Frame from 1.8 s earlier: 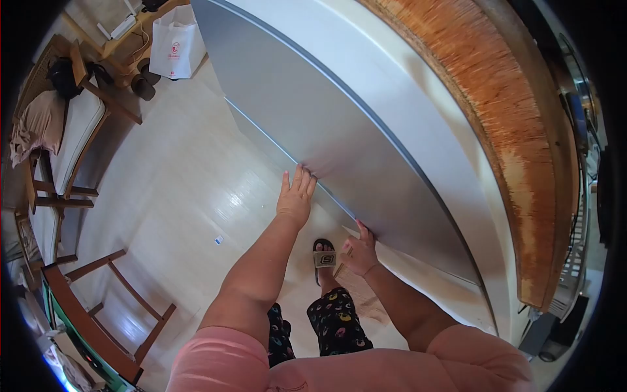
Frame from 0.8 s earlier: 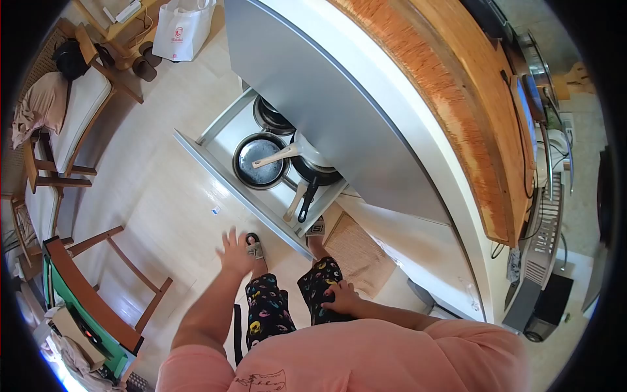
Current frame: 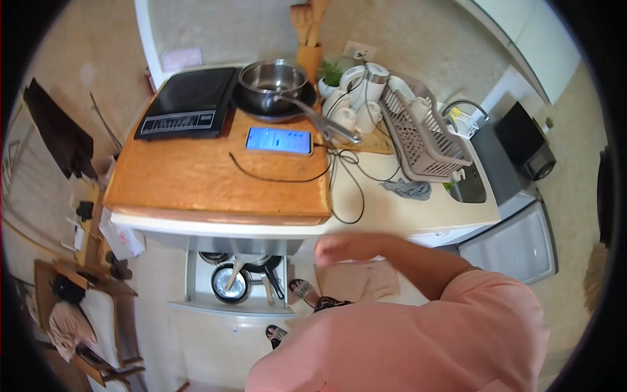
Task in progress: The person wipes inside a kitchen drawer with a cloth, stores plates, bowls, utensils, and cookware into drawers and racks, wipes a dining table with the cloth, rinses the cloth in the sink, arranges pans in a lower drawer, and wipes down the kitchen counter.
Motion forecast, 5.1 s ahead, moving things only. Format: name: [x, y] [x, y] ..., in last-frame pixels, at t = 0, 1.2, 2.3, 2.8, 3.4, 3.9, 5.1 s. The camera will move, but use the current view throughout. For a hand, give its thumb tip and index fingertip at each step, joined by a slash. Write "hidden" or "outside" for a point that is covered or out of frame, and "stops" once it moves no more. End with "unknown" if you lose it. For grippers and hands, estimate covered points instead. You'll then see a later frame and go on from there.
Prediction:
small steel saucepan: [272, 84] [281, 42] [191, 290] [191, 279] [202, 286] [198, 283] [195, 284]
steel frying pan with black interior: [276, 108] [292, 91] [162, 264] [193, 264] [212, 270] [203, 274] [200, 251]
left hand: [281, 342]/[277, 343] [295, 104]/[302, 99] [218, 308]/[225, 313] [217, 292]/[221, 293] [228, 293]/[230, 294] [236, 290]/[231, 290] [211, 301]/[209, 294]
right hand: [321, 260]/[321, 264] [330, 123]/[321, 123] [233, 282]/[221, 263] [249, 274]/[238, 262] [263, 276]/[257, 265] [238, 276]/[236, 267] [226, 259]/[227, 249]

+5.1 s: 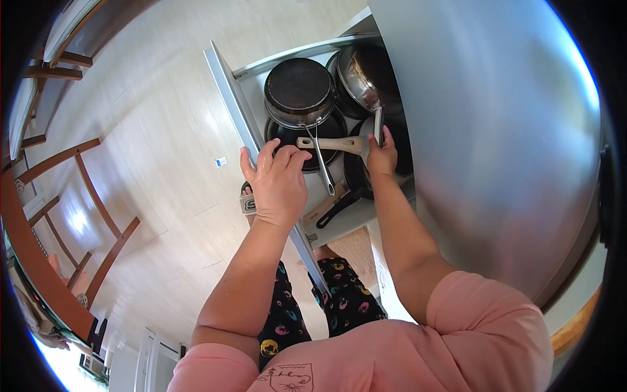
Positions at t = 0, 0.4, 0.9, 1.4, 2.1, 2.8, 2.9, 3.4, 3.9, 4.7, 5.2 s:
grey kitchen drawer: [250, 157] [250, 157] [250, 157] [250, 157] [263, 147] [343, 115] [354, 130] [354, 130] [354, 130] [354, 130] hidden
steel frying pan with black interior: [368, 76] [366, 80] [368, 80] [397, 106] [363, 82] hidden hidden hidden hidden hidden hidden
left hand: [292, 169]/[307, 158] [290, 170]/[308, 160] [291, 171]/[307, 161] [291, 171]/[306, 163] [296, 168]/[311, 161] [348, 191]/[363, 161] [310, 230]/[323, 210] [210, 350]/[212, 315] outside unknown
right hand: [369, 133]/[382, 125] [354, 141]/[373, 130] [372, 146]/[375, 144] [375, 153]/[381, 151] [346, 136]/[368, 127] [386, 264]/[399, 230] [387, 297]/[392, 269] [429, 387]/[432, 374] outside [490, 376]/[489, 374] unknown

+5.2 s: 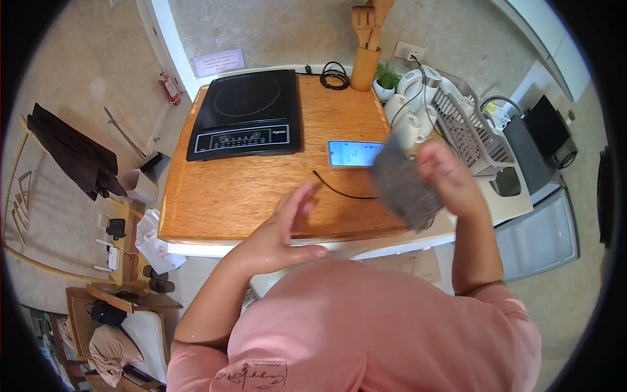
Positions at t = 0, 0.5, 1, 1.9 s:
grey cloth: [404, 184] [197, 219] [163, 228] [246, 207]
left hand: [324, 241]/[315, 192] [181, 212]/[195, 201] [154, 214]/[179, 195] [143, 229]/[144, 218]
right hand: [420, 168]/[418, 166] [206, 167]/[215, 168] [157, 176]/[167, 176] [228, 190]/[245, 171]

